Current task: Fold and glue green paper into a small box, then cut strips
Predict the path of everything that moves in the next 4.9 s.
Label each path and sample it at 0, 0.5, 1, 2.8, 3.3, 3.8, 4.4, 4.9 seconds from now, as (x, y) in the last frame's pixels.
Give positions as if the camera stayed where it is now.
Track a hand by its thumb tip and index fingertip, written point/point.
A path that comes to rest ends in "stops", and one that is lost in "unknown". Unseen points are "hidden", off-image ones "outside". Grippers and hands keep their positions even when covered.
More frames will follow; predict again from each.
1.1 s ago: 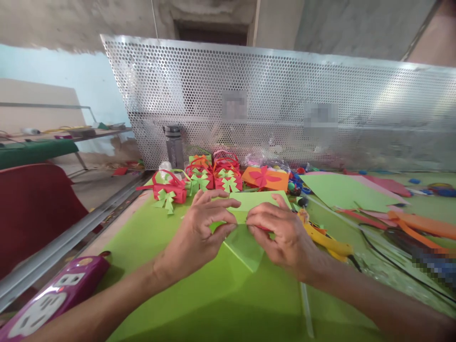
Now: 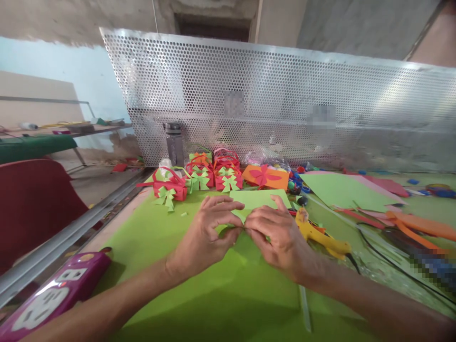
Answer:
folded green paper box: (239, 239) (243, 231) (239, 232) (215, 223) (220, 231) (223, 239) (221, 240) (223, 236)
yellow hot glue gun: (315, 233) (315, 233) (315, 233) (278, 241) (275, 258) (272, 262) (268, 267) (268, 267)
left hand: (237, 227)/(246, 231) (226, 206)/(226, 209) (235, 221)/(236, 227) (210, 221)/(215, 221) (211, 232)/(218, 232) stops
right hand: (250, 228)/(246, 238) (255, 217)/(254, 225) (254, 220)/(250, 228) (282, 263)/(272, 250) (274, 269)/(268, 255) unknown

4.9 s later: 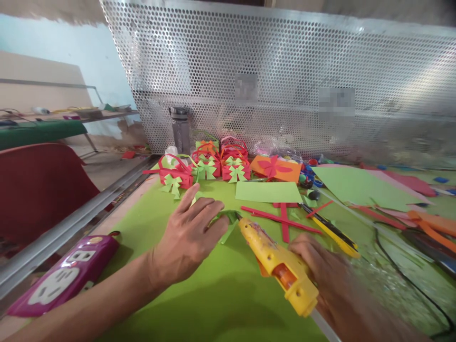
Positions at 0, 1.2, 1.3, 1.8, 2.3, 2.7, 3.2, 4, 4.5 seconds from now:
folded green paper box: (230, 228) (230, 229) (230, 229) (225, 228) (242, 253) stops
yellow hot glue gun: (278, 263) (276, 265) (276, 266) (286, 260) (275, 202) (265, 204) (270, 211) stops
left hand: (221, 222)/(225, 225) (220, 222)/(224, 226) (221, 223)/(224, 227) (220, 217)/(223, 223) (235, 232)/(231, 239) (235, 233)/(233, 228) (236, 233)/(242, 243) (234, 231)/(239, 243) (234, 231)/(238, 243)
right hand: (295, 274)/(289, 269) (298, 274)/(291, 275) (298, 275)/(292, 276) (300, 269)/(289, 256) (253, 232)/(259, 202) (246, 232)/(255, 197) (248, 234)/(258, 195) (252, 235)/(251, 215) (249, 234)/(251, 226)

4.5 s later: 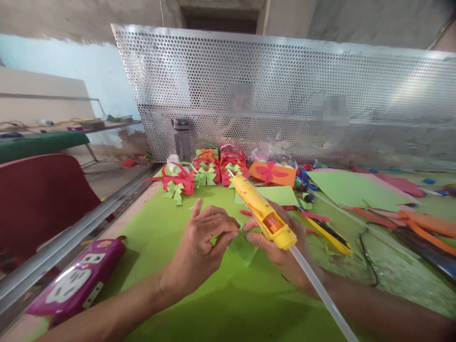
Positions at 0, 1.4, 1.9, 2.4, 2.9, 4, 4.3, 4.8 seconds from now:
folded green paper box: (244, 247) (244, 252) (247, 230) (247, 228) (243, 242) (235, 232) (242, 235) (237, 236)
yellow hot glue gun: (263, 211) (252, 226) (281, 189) (288, 179) (282, 182) (301, 220) (308, 223) (308, 223)
left hand: (235, 230)/(238, 241) (233, 233)/(244, 240) (214, 200)/(221, 195) (224, 208)/(228, 207) (231, 213)/(222, 233) (214, 203)/(211, 216) (223, 206)/(222, 217) (225, 211)/(229, 218)
right hand: (248, 232)/(249, 225) (249, 240)/(244, 210) (263, 212)/(264, 211) (267, 200)/(269, 192) (261, 209)/(259, 202) (315, 239)/(305, 218) (313, 233)/(315, 225) (261, 231)/(255, 206)

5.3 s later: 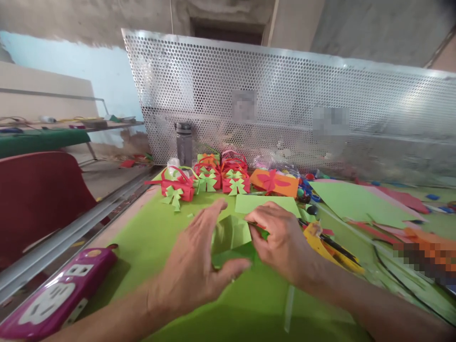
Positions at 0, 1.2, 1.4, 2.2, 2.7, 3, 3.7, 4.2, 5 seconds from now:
folded green paper box: (234, 239) (242, 249) (239, 247) (244, 237) (243, 241) (242, 246) (241, 242) (252, 249) (243, 240)
left hand: (243, 254)/(229, 203) (226, 254)/(238, 216) (225, 255)/(237, 214) (251, 274)/(240, 218) (231, 251)/(236, 213) (235, 243)/(242, 220) (237, 242)/(239, 218) (223, 231)/(244, 213) (239, 238)/(230, 247)
right hand: (254, 225)/(249, 236) (251, 228)/(249, 235) (242, 233)/(245, 252) (232, 234)/(234, 247) (233, 240)/(238, 249) (238, 236)/(245, 246) (234, 252)/(228, 236) (250, 248)/(246, 257) (244, 236)/(249, 239)

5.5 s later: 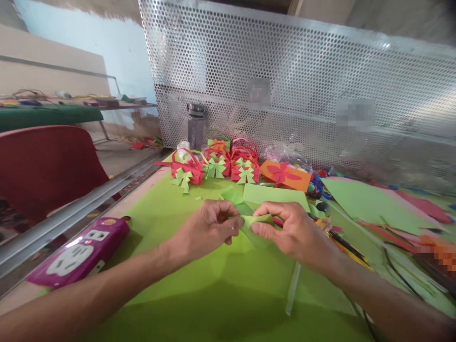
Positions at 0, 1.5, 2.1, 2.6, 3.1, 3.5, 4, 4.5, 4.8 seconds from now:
folded green paper box: (251, 224) (249, 213) (251, 210) (251, 206) (247, 215) (248, 215) (249, 210) (255, 243) (247, 207)
left hand: (246, 222)/(240, 231) (234, 239)/(255, 207) (245, 243)/(253, 199) (235, 217)/(243, 193) (236, 216)/(248, 195) (238, 219)/(254, 201) (237, 218)/(252, 203) (237, 221)/(247, 199) (240, 220)/(242, 225)
right hand: (252, 224)/(255, 228) (241, 234)/(245, 232) (240, 234)/(243, 233) (244, 224)/(245, 224) (250, 219)/(255, 212) (253, 221)/(256, 203) (248, 224)/(248, 221) (249, 217)/(246, 220) (247, 218)/(243, 219)

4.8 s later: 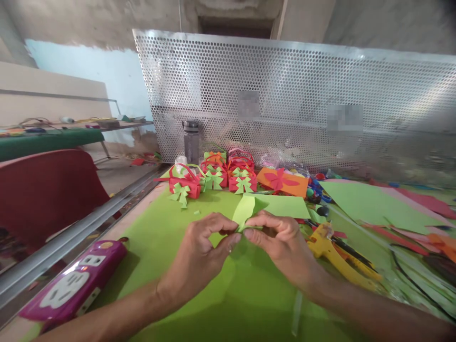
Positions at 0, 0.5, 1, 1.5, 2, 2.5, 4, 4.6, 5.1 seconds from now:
folded green paper box: (243, 220) (251, 243) (248, 247) (245, 238) (247, 241) (245, 247) (241, 243) (245, 256) (245, 260)
left hand: (237, 234)/(239, 239) (234, 237)/(239, 244) (233, 237)/(235, 243) (241, 237)/(240, 242) (237, 241)/(245, 246) (242, 242)/(244, 247) (231, 223)/(239, 224) (239, 236)/(251, 235) (240, 240)/(249, 249)
right hand: (243, 232)/(239, 233) (243, 232)/(236, 231) (243, 231)/(238, 233) (252, 234)/(242, 229) (249, 234)/(246, 238) (250, 236)/(248, 243) (262, 227)/(245, 221) (254, 226)/(245, 229) (256, 231)/(244, 237)

